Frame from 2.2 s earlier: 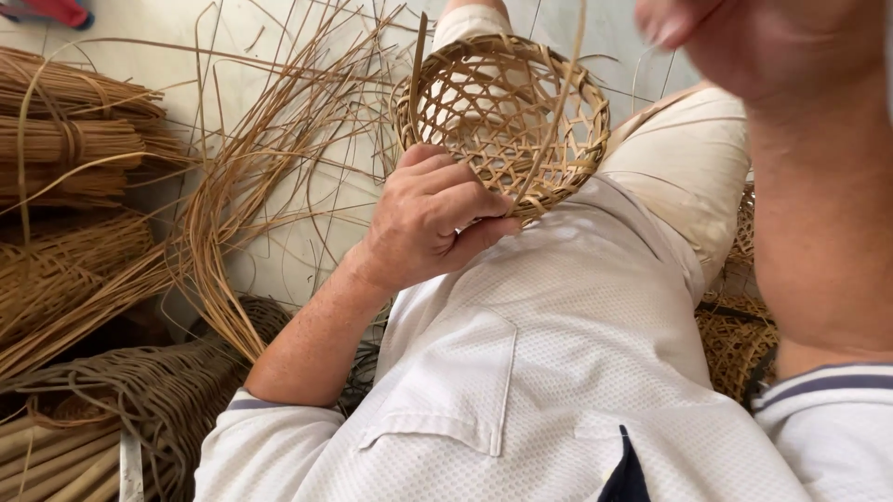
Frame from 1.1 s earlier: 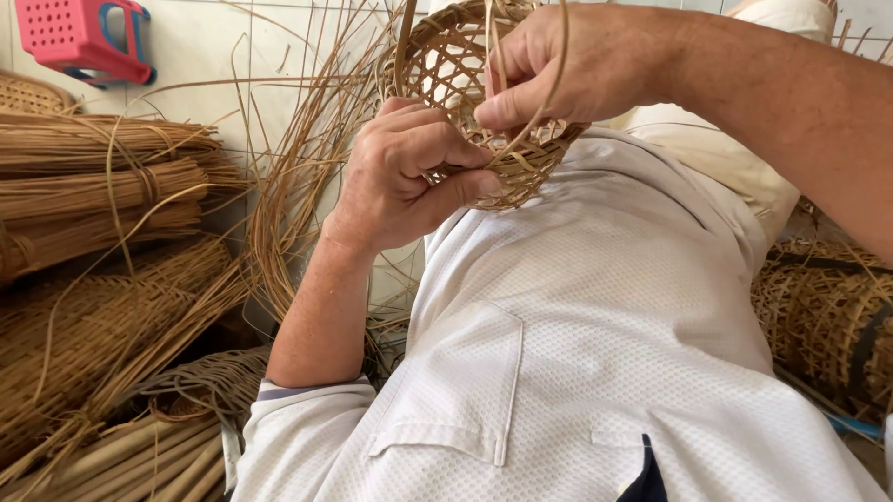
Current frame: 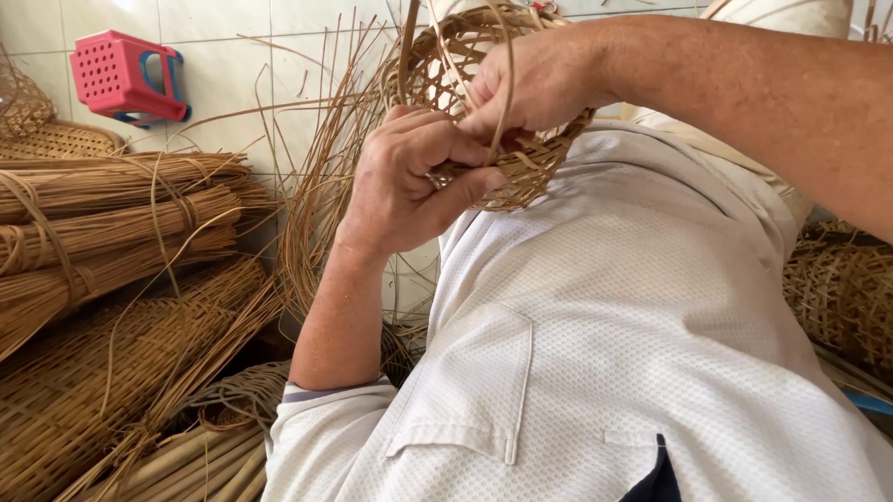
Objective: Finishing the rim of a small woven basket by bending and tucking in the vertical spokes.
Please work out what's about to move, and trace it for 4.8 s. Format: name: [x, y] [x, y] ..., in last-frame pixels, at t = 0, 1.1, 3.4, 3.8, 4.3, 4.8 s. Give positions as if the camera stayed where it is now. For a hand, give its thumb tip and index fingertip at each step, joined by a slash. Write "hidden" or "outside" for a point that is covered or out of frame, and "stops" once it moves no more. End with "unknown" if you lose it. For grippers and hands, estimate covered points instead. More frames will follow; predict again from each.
small open-weave basket: [481, 100] [482, 98] [412, 101] [459, 97] stops
long thin rattan binding strip: [508, 77] [520, 75] [637, 146] [505, 117] [590, 239] [781, 231]
left hand: [513, 182]/[480, 177] [507, 175]/[470, 168] [468, 157]/[445, 171] [510, 170]/[481, 172] [520, 170]/[506, 125] [517, 177]/[501, 136]
right hand: [467, 139]/[503, 157] [477, 125]/[518, 148] [669, 238]/[664, 160] [588, 228]/[591, 224] [641, 279]/[632, 280] [733, 218]/[756, 131]

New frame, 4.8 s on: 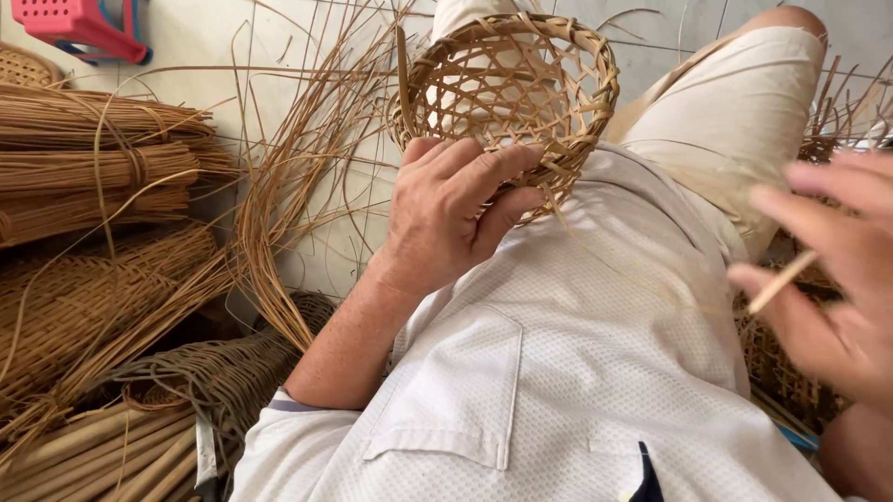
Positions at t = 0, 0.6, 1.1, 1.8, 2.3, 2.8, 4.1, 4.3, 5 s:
small open-weave basket: [507, 109] [495, 103] [514, 94] [537, 101] [520, 105] [526, 107] [511, 106] [509, 101] [481, 101]
long thin rattan binding strip: [774, 286] [672, 257] [796, 121] [703, 167] [708, 141] [681, 127] [677, 4] [589, 129] [601, 44]
left hand: [546, 198]/[536, 155] [537, 147]/[529, 109] [573, 195]/[558, 138] [579, 211]/[568, 178] [557, 221]/[538, 166] [563, 209]/[545, 178] [476, 144]/[463, 102] [465, 136]/[458, 98] [550, 193]/[537, 154]
right hand: [732, 267]/[767, 192] [701, 305]/[667, 288] [708, 225]/[619, 263] [724, 185]/[731, 274] [715, 169]/[705, 267] [693, 141]/[686, 242] outside/[734, 68] outside/[707, 65] [624, 51]/[638, 144]

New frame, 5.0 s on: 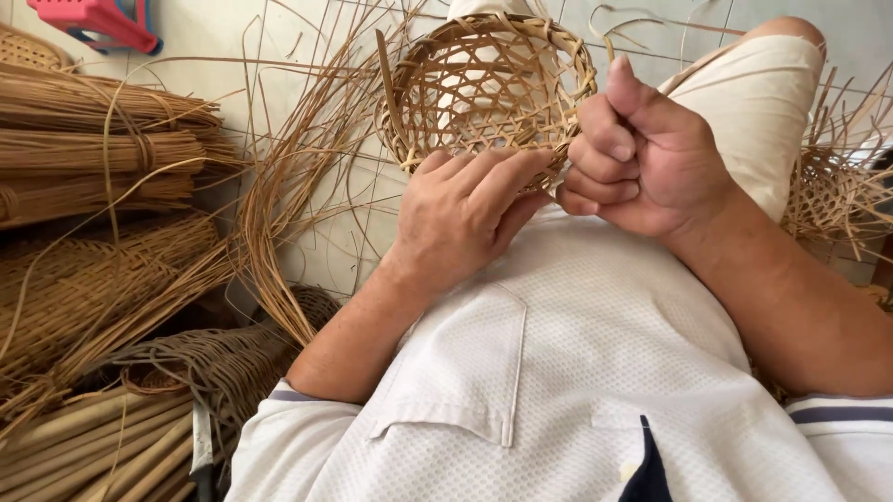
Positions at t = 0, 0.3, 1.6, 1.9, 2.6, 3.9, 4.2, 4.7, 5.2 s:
long thin rattan binding strip: [608, 49] [577, 193] [542, 132] [536, 85] [531, 152] [530, 123] [567, 82] [616, 77] [596, 47]
left hand: [552, 194]/[541, 155] [559, 206]/[541, 170] [555, 184]/[538, 166] [549, 187]/[533, 162] [535, 198]/[527, 153] [532, 195]/[525, 168] [523, 191]/[518, 173] [531, 194]/[535, 170] [536, 198]/[531, 145]
right hand: [631, 57]/[641, 148] [720, 37]/[689, 159] [480, 19]/[505, 74] [569, 61]/[605, 45] [561, 173]/[497, 134] [543, 89]/[544, 94] [585, 73]/[592, 75] [643, 59]/[652, 65] [646, 70]/[645, 77]

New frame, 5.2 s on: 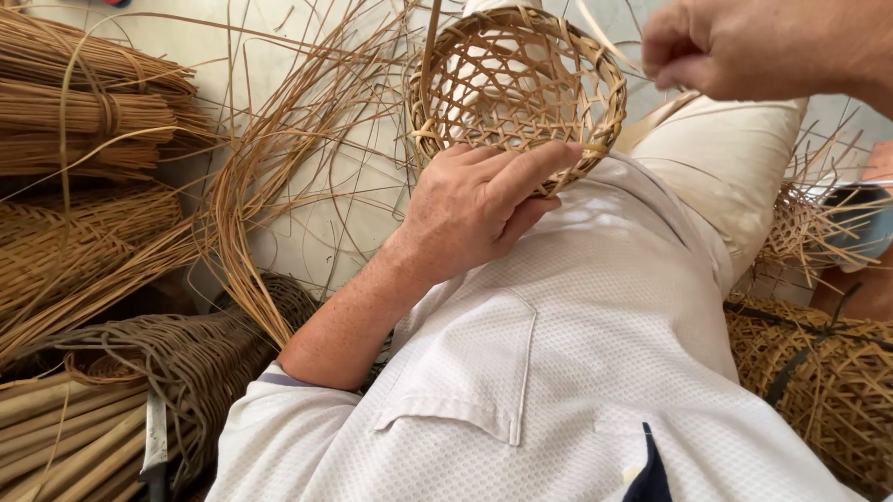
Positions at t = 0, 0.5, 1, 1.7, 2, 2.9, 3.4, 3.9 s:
small open-weave basket: [519, 95] [518, 97] [537, 99] [538, 102] [535, 98] [513, 97] [511, 100] [504, 88]
long thin rattan binding strip: [621, 56] [494, 79] [510, 81] [511, 88] [492, 92] [479, 90] [529, 83] [584, 205]
left hand: [564, 201]/[566, 147] [564, 203]/[550, 187] [567, 209]/[550, 200] [566, 217]/[550, 182] [560, 214]/[549, 172] [550, 196]/[527, 158] [546, 189]/[530, 150] [540, 179]/[529, 120]
right hand: [668, 85]/[665, 91] [572, 121]/[570, 130] [547, 184]/[555, 187] [570, 174]/[571, 194] [592, 211]/[602, 211] [541, 172]/[569, 165] [552, 163]/[568, 175] [594, 223]/[612, 228]

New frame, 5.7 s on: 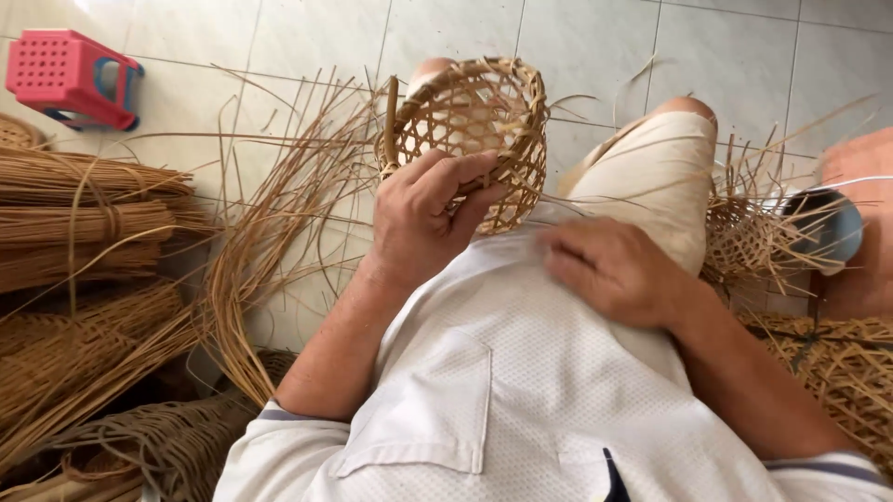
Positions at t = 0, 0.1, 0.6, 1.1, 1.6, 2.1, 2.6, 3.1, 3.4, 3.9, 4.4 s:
small open-weave basket: [467, 139] [466, 137] [473, 143] [491, 140] stops
long thin rattan binding strip: [670, 184] [693, 159] [688, 293] [504, 346] [684, 185] [676, 148] [662, 268] [637, 271] [629, 281] [631, 288] [642, 286]
left hand: [501, 187]/[493, 158] [507, 190]/[496, 161] [516, 198]/[504, 176] [528, 229]/[524, 203] [517, 239]/[522, 173] [531, 219]/[519, 192] [531, 217]/[517, 194] [522, 222]/[521, 195] [525, 224]/[525, 195] [529, 221]/[531, 189] [523, 212]/[529, 183]
right hand: [547, 267]/[556, 264] [546, 231]/[539, 199] [542, 234]/[534, 219] [588, 222]/[591, 253] [622, 179]/[607, 217] [633, 187]/[605, 215] [564, 219]/[588, 193] [523, 212]/[546, 181] [527, 204]/[549, 181] [524, 209]/[545, 182] [553, 211]/[559, 180]

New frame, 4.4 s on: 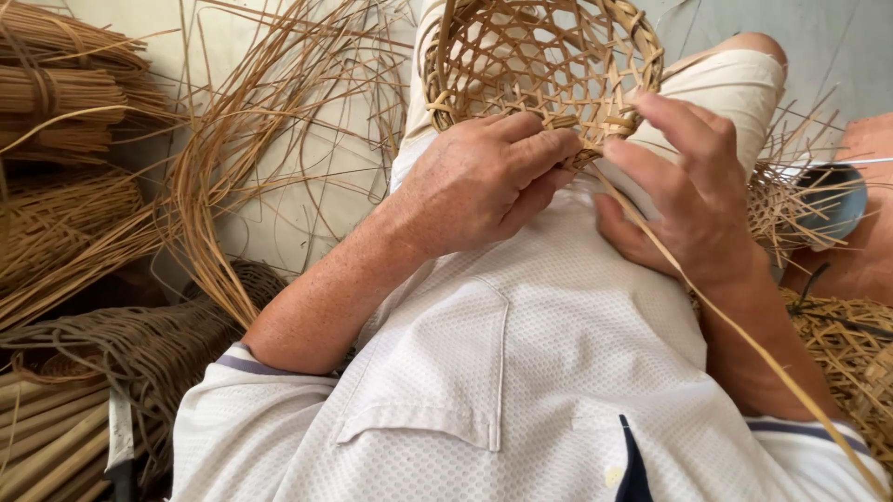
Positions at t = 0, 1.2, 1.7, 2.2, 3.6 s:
small open-weave basket: [541, 77] [543, 75] [555, 77] [545, 87] [542, 99]
long thin rattan binding strip: [691, 286] [691, 219] [691, 188] [752, 124] [731, 115]
left hand: [561, 176]/[575, 141] [563, 183]/[584, 150] [598, 190]/[578, 178] [572, 202]/[572, 163] [495, 221]/[492, 186]
right hand: [587, 176]/[609, 142] [628, 162]/[635, 194] [608, 126]/[624, 139] [602, 117]/[611, 124] [636, 128]/[630, 155]

